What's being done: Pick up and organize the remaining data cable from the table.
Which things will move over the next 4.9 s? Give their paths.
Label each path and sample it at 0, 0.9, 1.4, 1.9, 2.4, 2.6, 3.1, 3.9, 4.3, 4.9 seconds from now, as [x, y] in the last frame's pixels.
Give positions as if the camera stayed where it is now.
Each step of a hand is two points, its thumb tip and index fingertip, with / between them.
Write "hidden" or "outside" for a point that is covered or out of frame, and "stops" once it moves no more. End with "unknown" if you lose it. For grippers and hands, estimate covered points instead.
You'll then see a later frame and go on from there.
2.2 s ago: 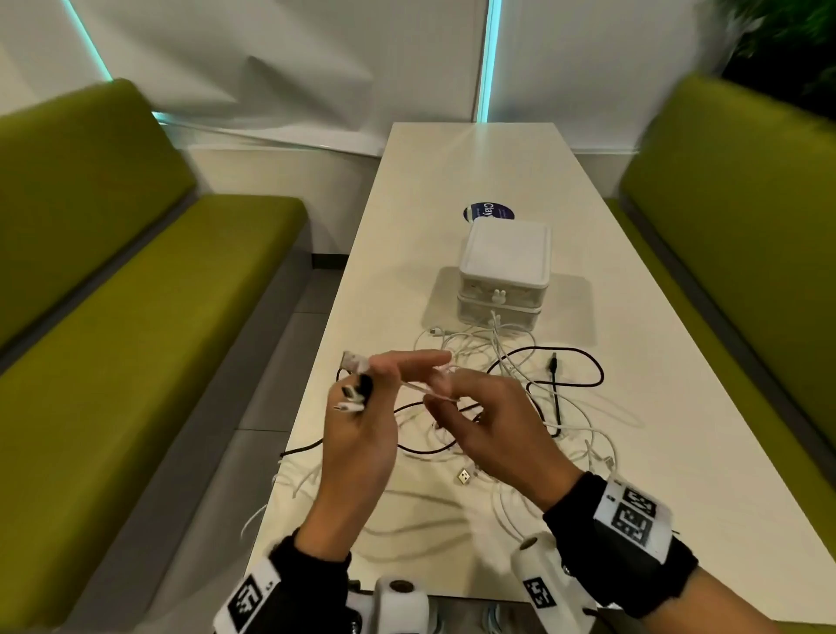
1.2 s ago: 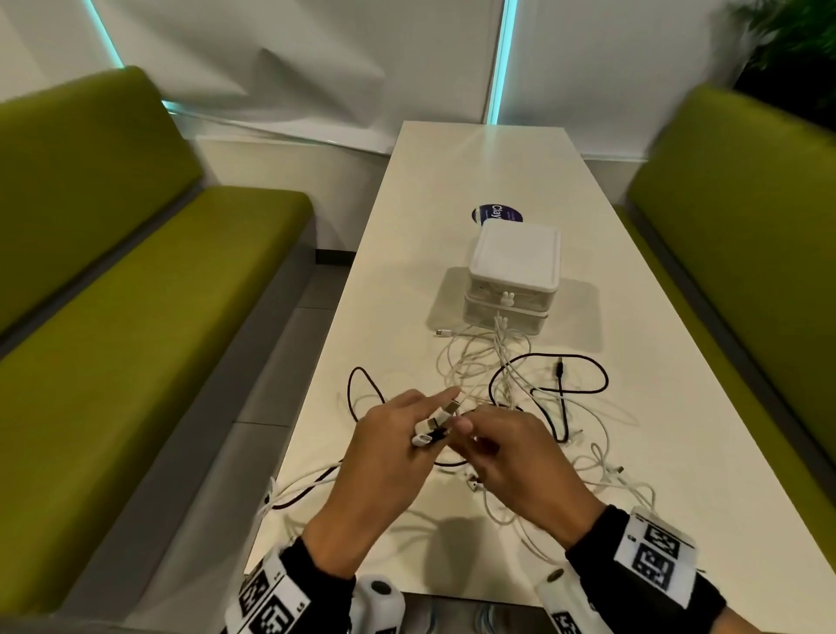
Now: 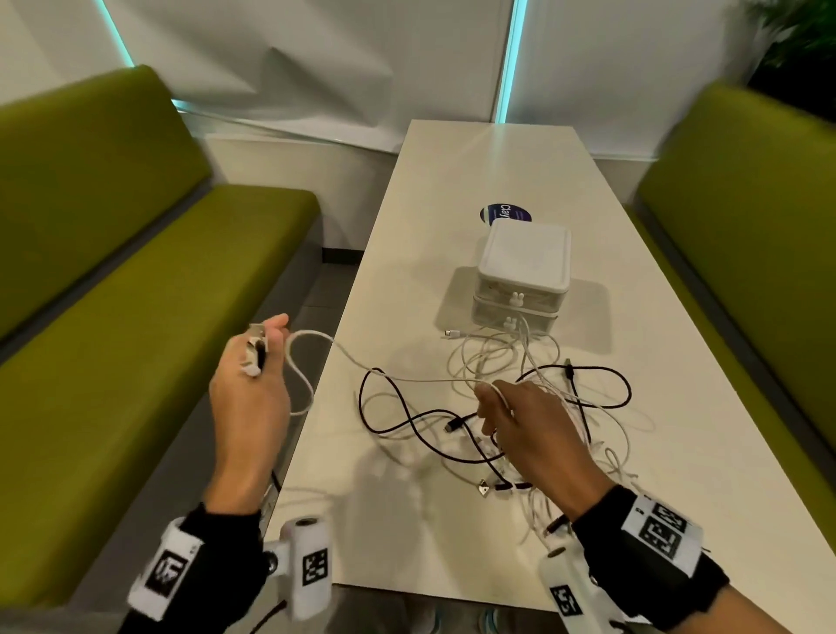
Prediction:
bundle of black and white USB cables: [256, 353] [444, 413] [343, 350] [443, 421] [442, 423] [386, 384] [292, 361] [214, 366] [278, 364] [388, 413]
tangle of white and black cables: [525, 390] [537, 396] [527, 391] [542, 394] [540, 399] [531, 401] [528, 400] [510, 396] [515, 405] [523, 403]
white data cable: [366, 367] [470, 418] [404, 379] [395, 325] [386, 349] [442, 388] [361, 351] [243, 432] hidden hidden
left hand: [272, 329]/[289, 321] [423, 405]/[438, 416] [344, 336]/[367, 325] [431, 403]/[470, 332] [412, 437]/[441, 428] [370, 395]/[400, 393] [298, 353]/[315, 373] [226, 353]/[248, 365] [302, 341]/[342, 384] [420, 404]/[447, 425]
right hand: [480, 383]/[485, 423] [455, 435]/[475, 451] [458, 428]/[492, 455] [465, 420]/[470, 423] [470, 437]/[500, 461] [481, 426]/[513, 459] [462, 449]/[475, 457] [458, 457]/[462, 466] [489, 451]/[492, 462] [498, 475]/[494, 475]

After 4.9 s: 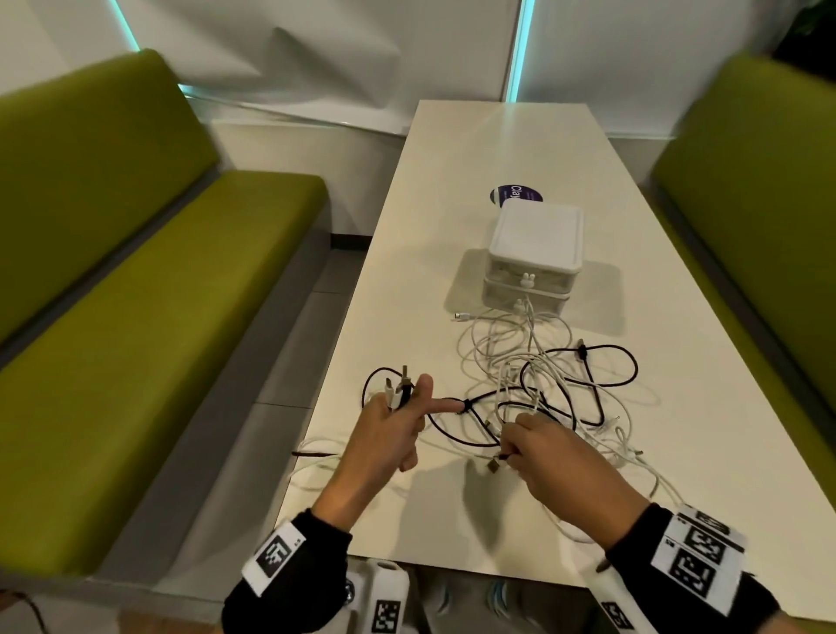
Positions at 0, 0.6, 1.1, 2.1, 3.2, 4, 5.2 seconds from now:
bundle of black and white USB cables: [398, 392] [438, 410] [470, 415] [427, 395] [471, 412] [458, 405] [487, 424]
tangle of white and black cables: [533, 383] [530, 371] [530, 371] [530, 371] [526, 362] [516, 369] [509, 362]
black data cable: [502, 457] [482, 429] [505, 448] [487, 397] [508, 425] [494, 419] [520, 408]
left hand: [431, 383]/[457, 404] [500, 410]/[492, 419] [508, 407]/[508, 434] [442, 369]/[485, 423] [487, 407]/[499, 409] [451, 416]/[480, 419] [477, 430]/[528, 383]
right hand: [508, 454]/[503, 454] [478, 415]/[469, 411] [510, 419]/[482, 415] [482, 452]/[475, 438] [511, 430]/[523, 431] [501, 431]/[517, 446] [500, 403]/[491, 417]

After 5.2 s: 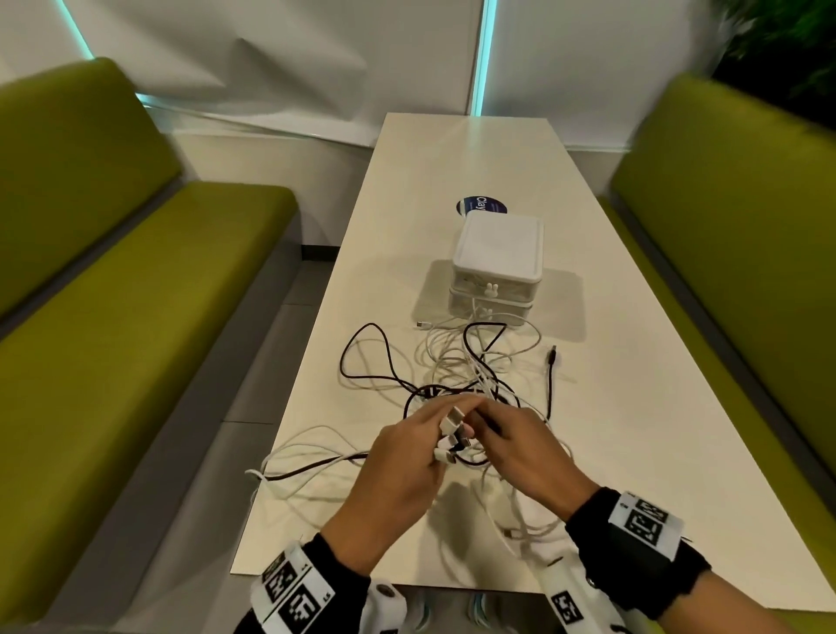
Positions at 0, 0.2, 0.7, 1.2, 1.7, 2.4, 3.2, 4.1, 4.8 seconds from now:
bundle of black and white USB cables: [451, 435] [460, 439] [394, 395] [439, 437] [428, 439] [331, 389] [407, 424] [404, 421] [367, 410]
tangle of white and black cables: [470, 373] [473, 378] [480, 382] [479, 374] [481, 373] [492, 371] [492, 370] [490, 378] [482, 381]
black data cable: [483, 418] [481, 435] [447, 417] [399, 373] [373, 410] [415, 402] [354, 382] [354, 384] [409, 416]
left hand: [441, 442]/[488, 393] [436, 450]/[468, 420] [406, 393]/[420, 414] [417, 451]/[467, 387] [439, 442]/[438, 448] [361, 375]/[381, 393] [427, 412]/[458, 390] [421, 410]/[442, 403] [378, 394]/[403, 381]
right hand: [465, 414]/[456, 428] [464, 443]/[455, 443] [454, 432]/[485, 463] [450, 431]/[477, 455] [445, 441]/[480, 461] [448, 425]/[457, 438] [430, 418]/[445, 432] [435, 424]/[459, 441] [447, 426]/[474, 444]

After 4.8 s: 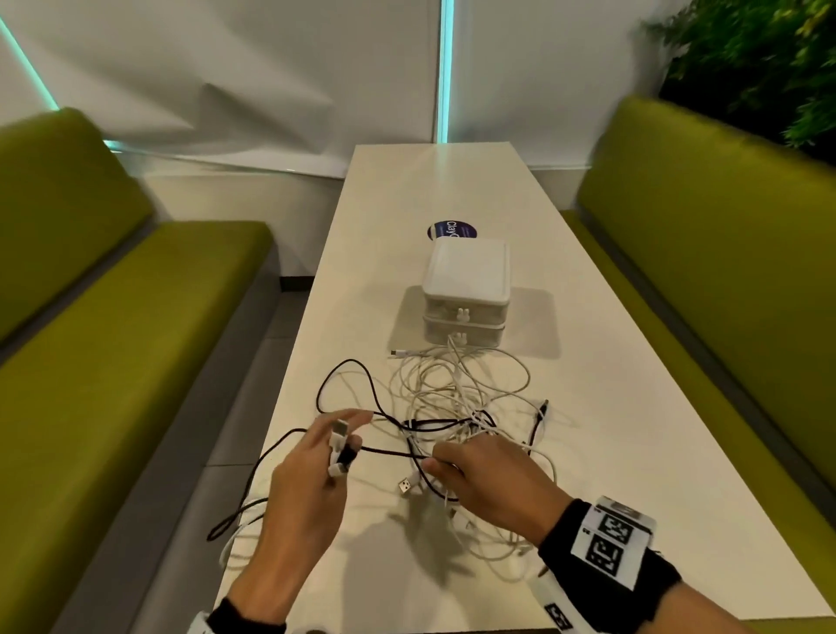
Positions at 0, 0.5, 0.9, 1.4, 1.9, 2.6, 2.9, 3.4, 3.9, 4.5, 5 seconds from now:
bundle of black and white USB cables: [341, 451] [340, 450] [282, 431] [393, 477] [300, 434] [389, 463] [318, 428] [378, 460] [365, 449] [337, 469] [244, 439]
black data cable: [385, 452] [389, 445] [370, 432] [265, 457] [375, 420] [252, 467] [379, 423] [410, 442] [401, 444] [404, 448] [321, 433]
left hand: [352, 433]/[377, 417] [335, 453]/[366, 461] [305, 420]/[321, 439] [359, 497]/[422, 423] [304, 438]/[334, 440] [379, 466]/[397, 477] [336, 418]/[349, 449] [369, 453]/[398, 403] [358, 458]/[387, 465] [358, 460]/[376, 487] [261, 429]/[282, 451]
right hand: [425, 460]/[454, 476] [412, 454]/[440, 470] [427, 449]/[451, 464] [408, 464]/[421, 474] [425, 436]/[459, 459] [413, 463]/[453, 480] [428, 437]/[449, 456] [432, 444]/[446, 458] [416, 450]/[432, 465] [444, 436]/[446, 441] [434, 451]/[447, 465]

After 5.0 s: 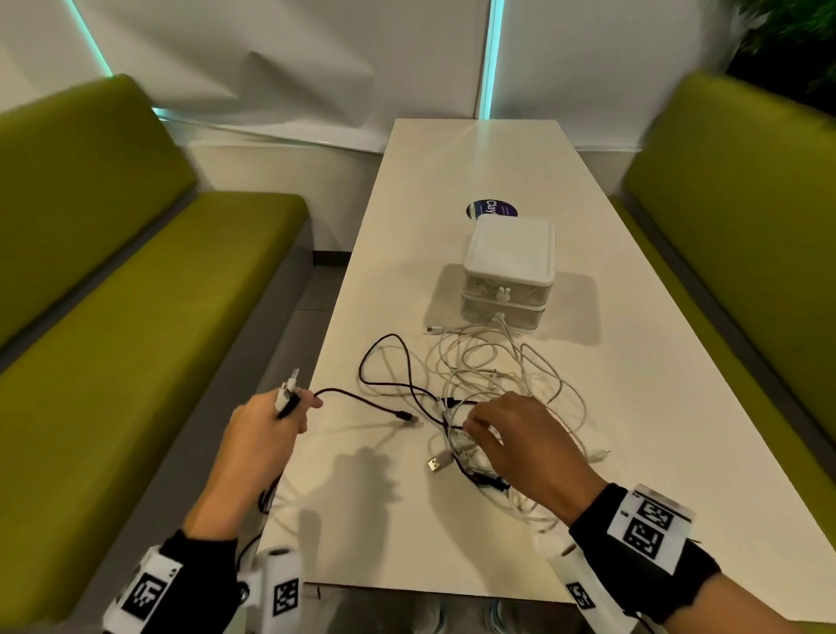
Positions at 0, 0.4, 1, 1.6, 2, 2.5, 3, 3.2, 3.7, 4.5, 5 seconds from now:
bundle of black and white USB cables: [287, 397] [200, 413] [201, 441] [188, 434] [227, 392] [404, 401] [429, 409] [428, 410] [361, 387] [429, 439] [331, 392]
tangle of white and black cables: [494, 396] [486, 390] [489, 389] [488, 390] [488, 386] [497, 387] [510, 387] [517, 392] [520, 395] [535, 408] [528, 411]
black data cable: [359, 399] [269, 397] [255, 418] [240, 447] [228, 510] [315, 453] [332, 445] [334, 440] [313, 437] [306, 470] [304, 472]
white data cable: [439, 461] [439, 461] [431, 453] [437, 461] [430, 443] [439, 402] [450, 428] [458, 432] [424, 422] [453, 436] [414, 411]
left hand: [303, 390]/[323, 412] [211, 405]/[231, 420] [202, 453]/[199, 466] [170, 457]/[180, 463] [243, 377]/[267, 401] [430, 382]/[426, 430] [468, 400]/[471, 430] [462, 392]/[471, 423] [386, 350]/[410, 407] [457, 438]/[434, 458] [358, 368]/[374, 422]
right hand: [468, 425]/[480, 440] [448, 450]/[458, 463] [448, 462]/[429, 430] [441, 459]/[435, 448] [436, 468]/[439, 449] [438, 411]/[446, 414] [462, 416]/[429, 390] [453, 418]/[444, 357] [435, 429]/[467, 449] [444, 446]/[467, 464] [451, 438]/[462, 458]

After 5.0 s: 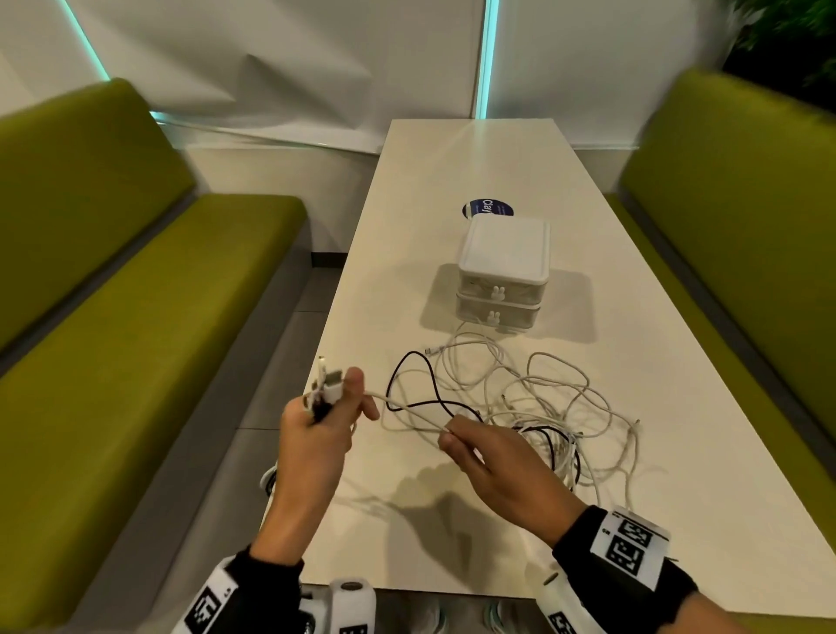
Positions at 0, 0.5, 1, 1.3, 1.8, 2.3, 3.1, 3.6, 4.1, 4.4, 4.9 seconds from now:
bundle of black and white USB cables: [324, 392] [294, 389] [419, 445] [379, 435] [320, 388] [383, 409] [359, 398] [438, 421] [342, 391] [334, 391] [447, 439]
tangle of white and black cables: [522, 409] [532, 410] [528, 412] [525, 414] [495, 414] [520, 414] [483, 420] [495, 401] [493, 410] stops
white data cable: [408, 410] [388, 393] [436, 441] [421, 446] [386, 378] [438, 415] [408, 362] [457, 414] [417, 397] [403, 397] [463, 432]
left hand: [351, 368]/[367, 421] [319, 367]/[353, 384] [414, 447]/[414, 454] [413, 432]/[391, 475] [344, 370]/[348, 333] [374, 417]/[390, 423] [377, 390]/[360, 416] [443, 425]/[447, 406] [362, 390]/[385, 405] [347, 383]/[358, 363] [453, 445]/[438, 436]
right hand: [446, 437]/[457, 456] [441, 433]/[455, 447] [434, 450]/[454, 458] [438, 455]/[456, 460] [428, 397]/[440, 418] [473, 433]/[472, 426] [449, 342]/[457, 366] [460, 422]/[465, 428] [463, 412]/[481, 427] [467, 416]/[480, 430] [468, 434]/[463, 434]

